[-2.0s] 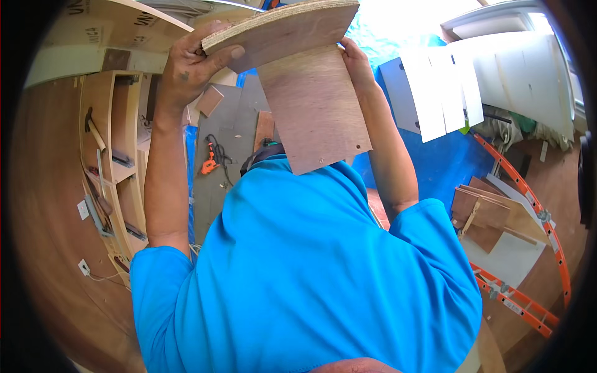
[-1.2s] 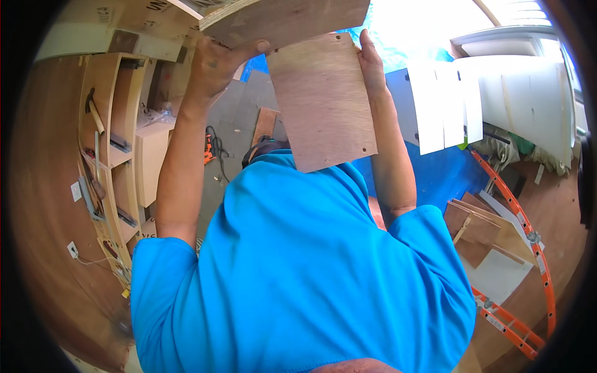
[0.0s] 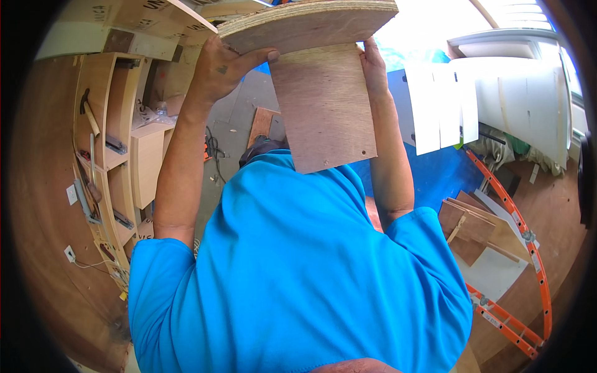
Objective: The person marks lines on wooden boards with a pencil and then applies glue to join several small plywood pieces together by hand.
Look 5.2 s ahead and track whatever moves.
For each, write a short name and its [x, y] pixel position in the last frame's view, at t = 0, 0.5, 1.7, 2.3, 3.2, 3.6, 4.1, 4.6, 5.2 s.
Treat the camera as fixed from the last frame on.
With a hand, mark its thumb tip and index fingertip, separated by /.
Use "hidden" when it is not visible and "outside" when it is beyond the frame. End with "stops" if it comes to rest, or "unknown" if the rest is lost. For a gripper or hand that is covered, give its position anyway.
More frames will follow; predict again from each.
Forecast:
plain plywood board: [308, 26] [306, 34] [325, 76] [305, 133] [303, 172] [345, 20] [408, 87] [422, 35] [419, 41]
plywood board with corner holes: [324, 105] [325, 109] [330, 133] [305, 80] [310, 108] [336, 101] [373, 128] [414, 113] [418, 101]
yellow pencil: hidden hidden hidden [207, 83] [205, 112] [286, 75] [354, 57] [391, 51] [400, 43]
left hand: [276, 55]/[266, 38] [276, 65]/[268, 38] [265, 77]/[276, 52] [254, 121]/[262, 111] [255, 153]/[262, 147] [303, 38]/[298, 17] [381, 80]/[386, 70] [411, 37]/[404, 33] [414, 36]/[408, 37]
right hand: [373, 27]/[334, 28] [368, 35]/[346, 22] [437, 58]/[345, 29] [394, 84]/[330, 69] [395, 113]/[328, 98] [403, 38]/[350, 37] [424, 116]/[400, 94] [436, 106]/[433, 107] [429, 87]/[429, 91]

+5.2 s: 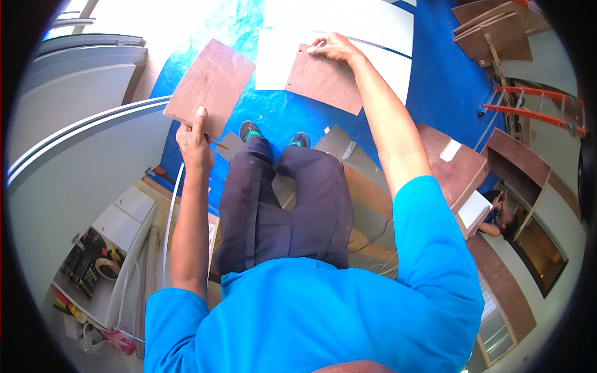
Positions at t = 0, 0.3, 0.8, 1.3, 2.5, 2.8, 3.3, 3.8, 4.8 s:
plain plywood board: [210, 89] [226, 46] [248, 56] [282, 62] [231, 69] [236, 63] [274, 68] [266, 71] [329, 75]
plywood board with corner holes: [326, 79] [317, 67] [313, 61] [316, 72] [313, 64] [318, 56] [337, 68] [306, 62] [290, 48]
yellow pencil: [219, 145] [230, 91] hidden hidden hidden [235, 104] hidden hidden [276, 106]
left hand: [201, 110]/[204, 110] [219, 63]/[220, 66] [256, 70]/[248, 64] [291, 84]/[285, 79] [238, 83]/[232, 81] [232, 76]/[227, 76] [251, 88]/[250, 80] [240, 97]/[240, 87] [315, 102]/[312, 86]
right hand: [307, 53]/[312, 47] [292, 47]/[292, 40] [290, 45]/[292, 32] [287, 56]/[284, 11] [273, 64]/[290, 44] [286, 82]/[285, 57] [346, 100]/[348, 96] [336, 73]/[336, 64] [344, 52]/[340, 42]

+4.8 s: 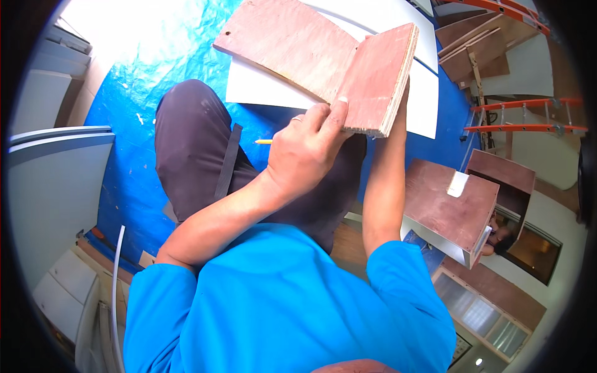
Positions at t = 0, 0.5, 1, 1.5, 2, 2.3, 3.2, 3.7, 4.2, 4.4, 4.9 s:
left hand: [341, 134]/[344, 101] [334, 131]/[332, 104] [329, 127]/[328, 104] [328, 126]/[329, 105] [327, 126]/[329, 105] [329, 126]/[328, 105] [328, 127]/[326, 105] [326, 126]/[325, 105] [327, 130]/[322, 104] [327, 134]/[321, 105] [330, 124]/[326, 103]
right hand: [380, 53]/[371, 39] [388, 60]/[376, 41] [383, 61]/[373, 42] [381, 58]/[373, 40] [381, 60]/[373, 44] [421, 67]/[372, 37] [421, 45]/[371, 31] [419, 40]/[376, 28] stops

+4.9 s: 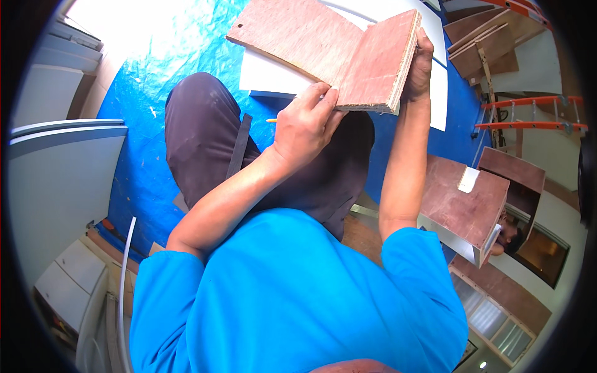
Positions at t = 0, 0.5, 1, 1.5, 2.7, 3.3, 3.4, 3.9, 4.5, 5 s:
plain plywood board: [380, 63] [378, 63] [378, 63] [382, 65] [370, 57] [376, 55] [374, 55] [374, 57] [372, 57] [365, 61]
plywood board with corner holes: [297, 39] [296, 38] [297, 33] [272, 20] [320, 55] stops
yellow pencil: [272, 120] [269, 121] [269, 120] hidden [309, 70] [281, 101] [294, 133] [418, 76] [401, 48] [397, 68]
left hand: [341, 112]/[337, 92] [337, 113]/[335, 92] [338, 114]/[335, 92] [399, 43]/[385, 4] [402, 49]/[372, 27] [407, 50]/[372, 24] [404, 48]/[370, 23] [409, 48]/[376, 24] [410, 49]/[376, 26] [400, 44]/[369, 21]
right hand: [424, 32]/[386, 18] [423, 32]/[387, 18] [424, 31]/[384, 20] [423, 31]/[389, 20] [266, 131]/[287, 83] [277, 154]/[279, 142] [296, 176]/[300, 161] [398, 57]/[389, 55] [379, 40]/[374, 38] [372, 60]/[369, 58]

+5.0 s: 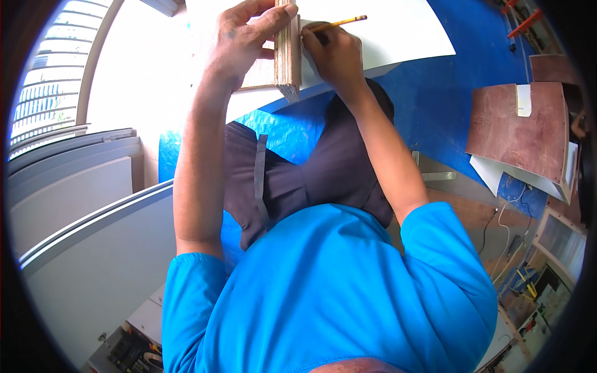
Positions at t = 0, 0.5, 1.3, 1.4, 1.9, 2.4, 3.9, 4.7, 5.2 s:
plain plywood board: [288, 45] [287, 46] [286, 51] [287, 52] [286, 44] [286, 43] [182, 109] [217, 85] [233, 86]
yellow pencil: [336, 23] [378, 19] [338, 33] [340, 68] outside [326, 16] [355, 17] [366, 20] [438, 146]
left hand: [287, 11]/[272, 8] [286, 13]/[274, 10] [287, 9]/[279, 11] [288, 10]/[277, 10] [291, 11]/[280, 6] [294, 11]/[280, 6] [152, 128]/[160, 113] [185, 80]/[188, 75] [178, 81]/[193, 70]
right hand: [304, 36]/[306, 34] [340, 20]/[336, 21] [303, 46]/[305, 46] [308, 81]/[308, 80] [303, 5]/[309, 7] [304, 19]/[302, 22] [358, 40]/[361, 21] [372, 51]/[371, 50] [437, 161]/[406, 154]

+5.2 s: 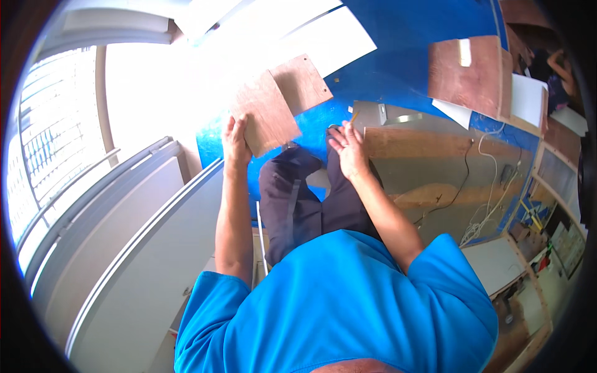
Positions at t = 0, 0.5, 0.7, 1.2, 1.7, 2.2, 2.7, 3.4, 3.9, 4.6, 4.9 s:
plain plywood board: [264, 114] [268, 108] [255, 103] [272, 94] [279, 106] [313, 141] [379, 224] [398, 312] [402, 311] [413, 283] [421, 274]
plywood board with corner holes: [298, 86] [459, 110] [502, 152] [511, 268] [453, 344] [452, 334] [447, 310] [454, 300] [457, 290] [468, 236] [479, 226]
yellow pencil: [354, 116] hidden hidden hidden [499, 337] [493, 324] hidden hidden [508, 273] [488, 289] [476, 284]
left hand: [243, 118]/[244, 109] [241, 114]/[258, 106] [233, 111]/[241, 109] [246, 82]/[262, 83] [262, 94]/[273, 92] [303, 133]/[314, 118] [385, 226]/[394, 195] [437, 314]/[440, 288] [441, 309]/[442, 287] [453, 269]/[448, 250] [465, 259]/[462, 238]
right hand: [348, 124]/[342, 121] [484, 139]/[484, 123] [515, 179]/[518, 163] [499, 266]/[508, 260] [483, 338]/[475, 341] [473, 329]/[465, 333] [475, 319]/[470, 300] [482, 308]/[470, 296] [490, 305]/[481, 278] [487, 306]/[478, 284] [475, 298]/[466, 282]

